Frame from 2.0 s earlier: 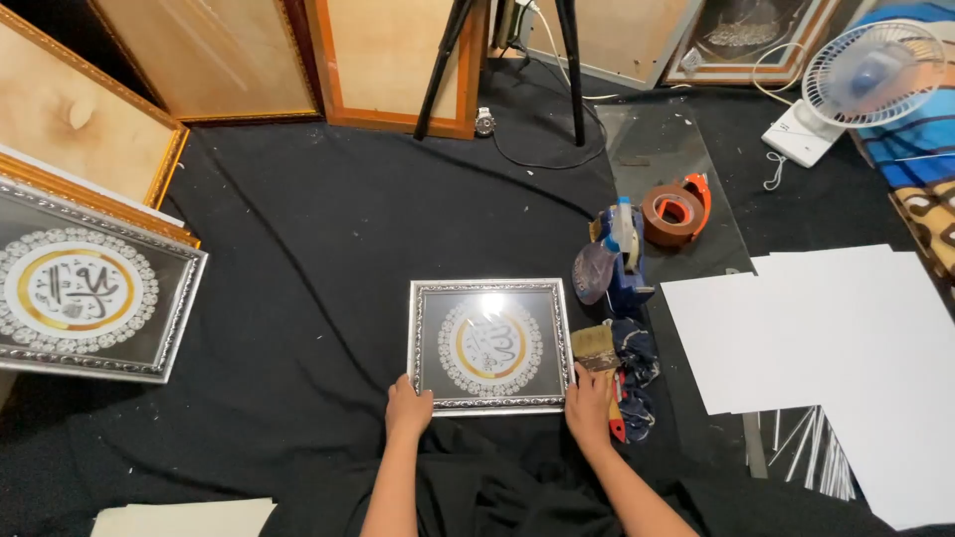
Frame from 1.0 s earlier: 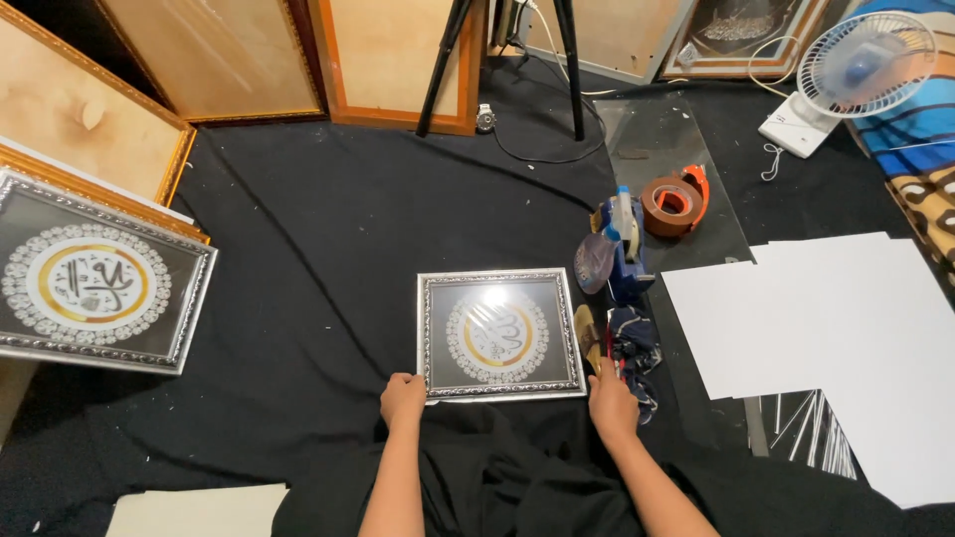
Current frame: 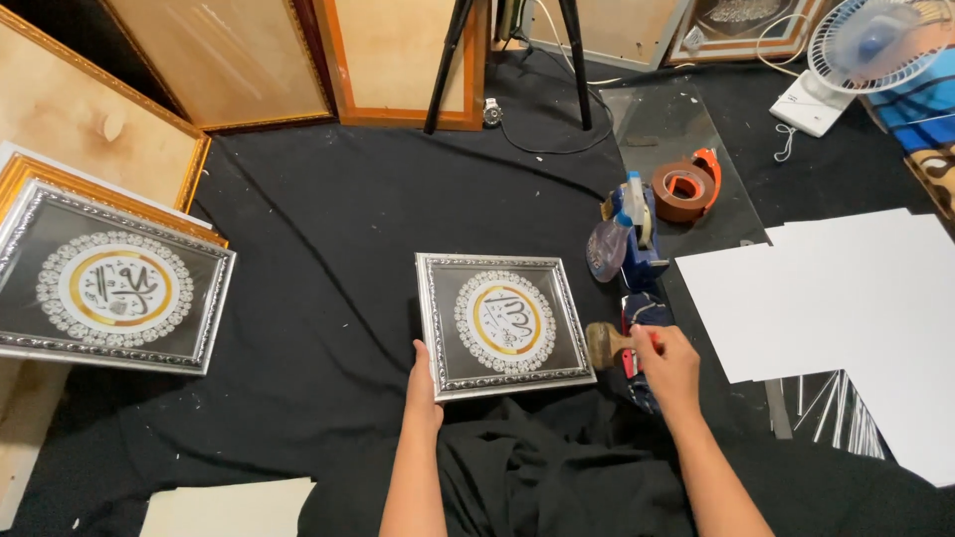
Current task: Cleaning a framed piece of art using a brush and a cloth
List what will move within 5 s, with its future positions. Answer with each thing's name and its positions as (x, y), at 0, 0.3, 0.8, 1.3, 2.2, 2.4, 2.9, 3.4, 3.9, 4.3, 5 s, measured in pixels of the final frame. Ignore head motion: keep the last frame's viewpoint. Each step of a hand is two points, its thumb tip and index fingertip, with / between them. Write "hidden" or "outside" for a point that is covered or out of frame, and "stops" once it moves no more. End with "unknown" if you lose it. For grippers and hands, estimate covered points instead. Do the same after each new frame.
red-handled paintbrush: (619, 343) (544, 364) (539, 333) (462, 315) (427, 273) (505, 265) (459, 244) (523, 245) (440, 241) (513, 272) (432, 306)
left hand: (416, 336)/(422, 354) (404, 325)/(432, 333) (389, 325)/(441, 321) (398, 307)/(429, 324) (402, 327)/(418, 333) (396, 324)/(418, 334) (399, 323)/(415, 330) (393, 323)/(419, 330) (393, 325)/(417, 331) (392, 320)/(420, 332) (381, 315)/(405, 338)
right hand: (633, 328)/(636, 331) (533, 362)/(543, 369) (557, 320)/(565, 317) (465, 300)/(471, 305) (443, 248)/(449, 262) (523, 240)/(528, 248) (453, 227)/(468, 239) (541, 215)/(547, 222) (448, 217)/(458, 230) (536, 245)/(539, 253) (449, 282)/(453, 289)

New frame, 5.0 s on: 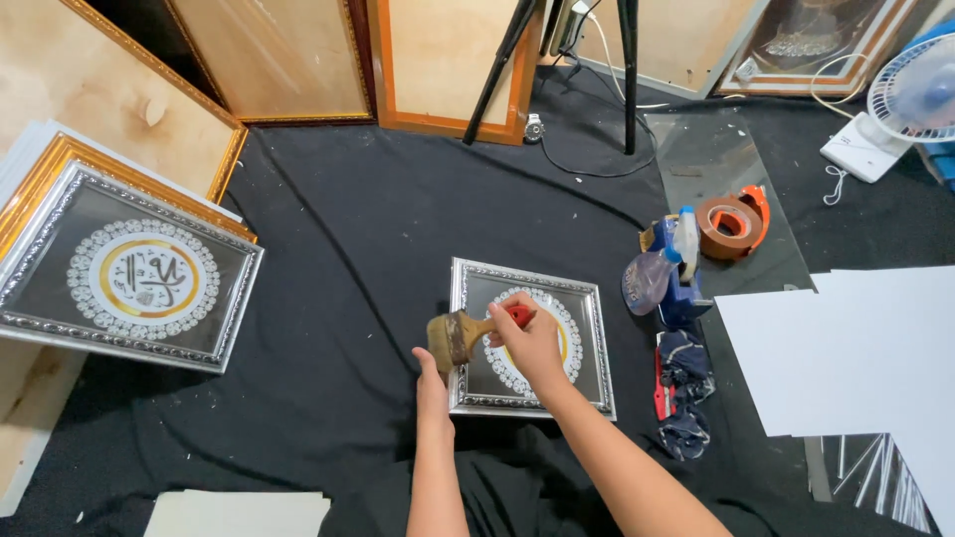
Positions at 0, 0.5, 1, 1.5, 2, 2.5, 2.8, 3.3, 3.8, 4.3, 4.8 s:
red-handled paintbrush: (472, 331) (647, 380) (480, 389) (657, 394) (493, 390) (484, 252) (491, 277) (545, 353) (565, 336) (590, 296) (613, 394)
left hand: (417, 336)/(435, 358) (430, 344)/(455, 354) (397, 370)/(451, 359) (407, 361)/(452, 356) (396, 359)/(450, 366) (403, 353)/(450, 368) stops
right hand: (493, 308)/(495, 316) (652, 363)/(657, 370) (503, 368)/(509, 383) (673, 384)/(677, 397) (502, 372)/(507, 365) (489, 237)/(497, 243) (494, 294)/(503, 292) (560, 335)/(559, 336) (579, 348)/(580, 343) (604, 292)/(603, 290) (647, 399)/(635, 396)

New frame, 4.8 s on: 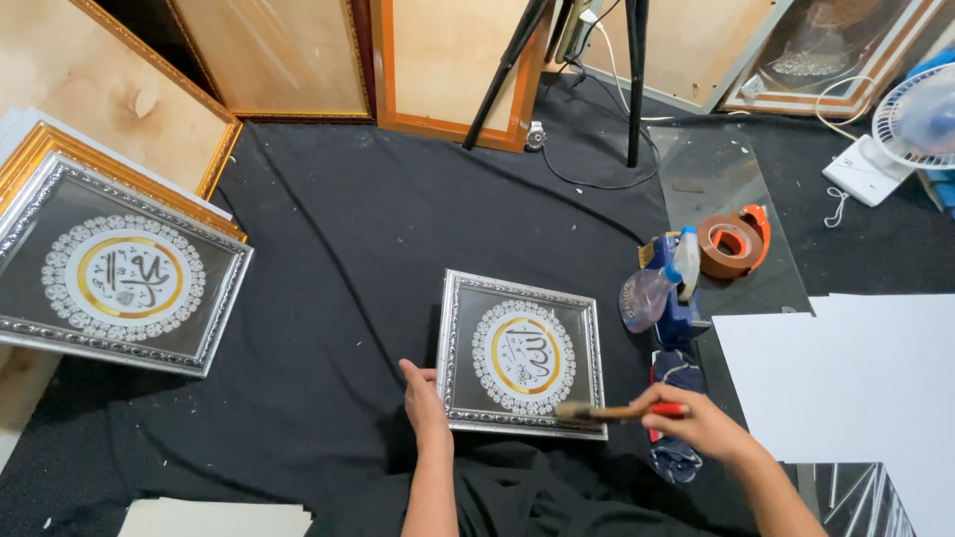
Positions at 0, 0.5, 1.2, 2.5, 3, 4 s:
red-handled paintbrush: (609, 412) (616, 285) (643, 358) (509, 324) (612, 373) (650, 414)
left hand: (400, 361)/(445, 379) (400, 361)/(444, 376) (404, 361)/(446, 365) (406, 357)/(445, 360) stops
right hand: (644, 418)/(632, 415) (628, 300)/(629, 294) (656, 353)/(654, 359) (514, 310)/(522, 328) (640, 353)/(636, 365) (672, 400)/(670, 418)

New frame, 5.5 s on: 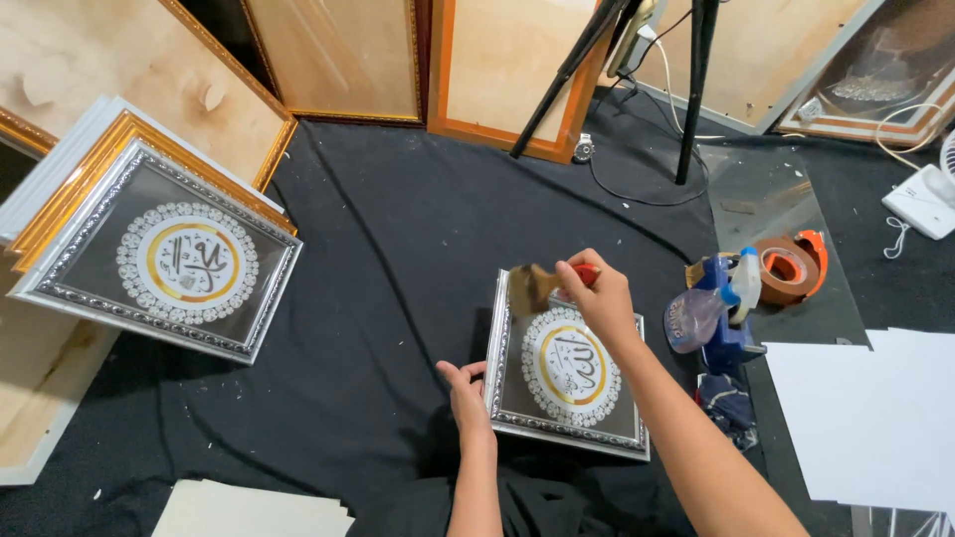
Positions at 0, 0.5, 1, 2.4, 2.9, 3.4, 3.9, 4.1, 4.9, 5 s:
red-handled paintbrush: (546, 283) (550, 261) (566, 422) (656, 324) (668, 392) (666, 471) (595, 455) (530, 448) (696, 449) (697, 430)
right hand: (560, 265)/(566, 282) (555, 258)/(558, 258) (594, 439)/(592, 430) (673, 318)/(672, 320) (691, 415)/(687, 408) (674, 469)/(677, 482) (598, 468)/(605, 479) (548, 456)/(552, 470) (726, 434)/(718, 455) (722, 413)/(720, 436)

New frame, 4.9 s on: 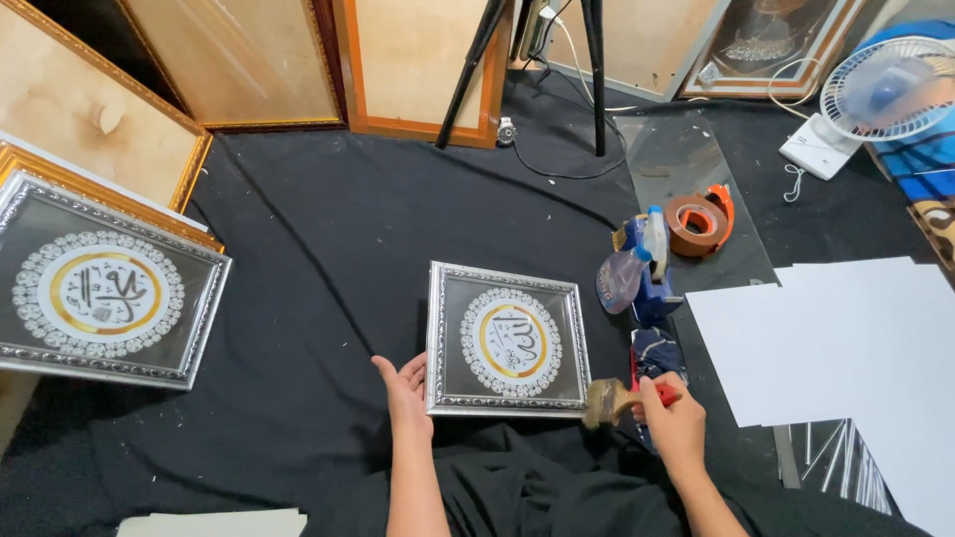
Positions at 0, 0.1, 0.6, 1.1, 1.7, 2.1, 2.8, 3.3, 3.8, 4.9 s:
red-handled paintbrush: (622, 398) (621, 381) (597, 288) (608, 327) (614, 361) (582, 279) (439, 246) (593, 273) (446, 251) (446, 345)
right hand: (646, 380)/(641, 401) (640, 361)/(642, 383) (611, 272)/(615, 291) (625, 320)/(628, 336) (620, 334)/(626, 349) (583, 274)/(586, 272) (448, 227)/(453, 228) (585, 253)/(594, 253) (453, 231)/(459, 237) (458, 313)/(467, 330)

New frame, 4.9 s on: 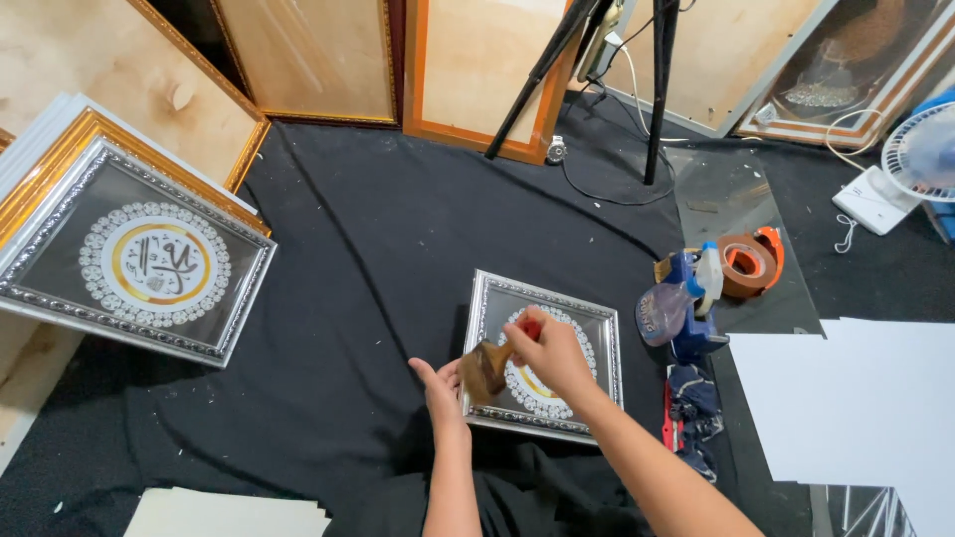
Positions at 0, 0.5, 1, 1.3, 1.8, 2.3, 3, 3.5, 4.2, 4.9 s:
small silver-framed calligraphy art: (548, 359) (542, 360) (554, 362) (557, 367) (564, 371) (560, 374) (555, 372) stops
red-handled paintbrush: (494, 359) (484, 305) (547, 431) (661, 452) (658, 462) (716, 481) (740, 401) (682, 408) (687, 393) (687, 393)
clear spray bottle with blue nozzle: (666, 309) (666, 309) (666, 309) (666, 309) (666, 309) (666, 309) (666, 309) (666, 309) (664, 432) (609, 471)
left hand: (411, 363)/(468, 355) (415, 359)/(472, 359) (414, 369)/(468, 364) (421, 362)/(469, 365) (455, 369)/(475, 371) (455, 379)/(468, 379) (455, 377)/(467, 377) (448, 370)/(459, 374) (453, 372)/(465, 392) (460, 369)/(463, 394)
right hand: (510, 329)/(517, 346) (498, 294)/(507, 307) (541, 428)/(543, 442) (640, 445)/(644, 451) (609, 455)/(612, 445) (653, 464)/(655, 453) (676, 428)/(668, 414) (665, 386)/(667, 366) (684, 345)/(668, 349) (572, 403)/(566, 381)

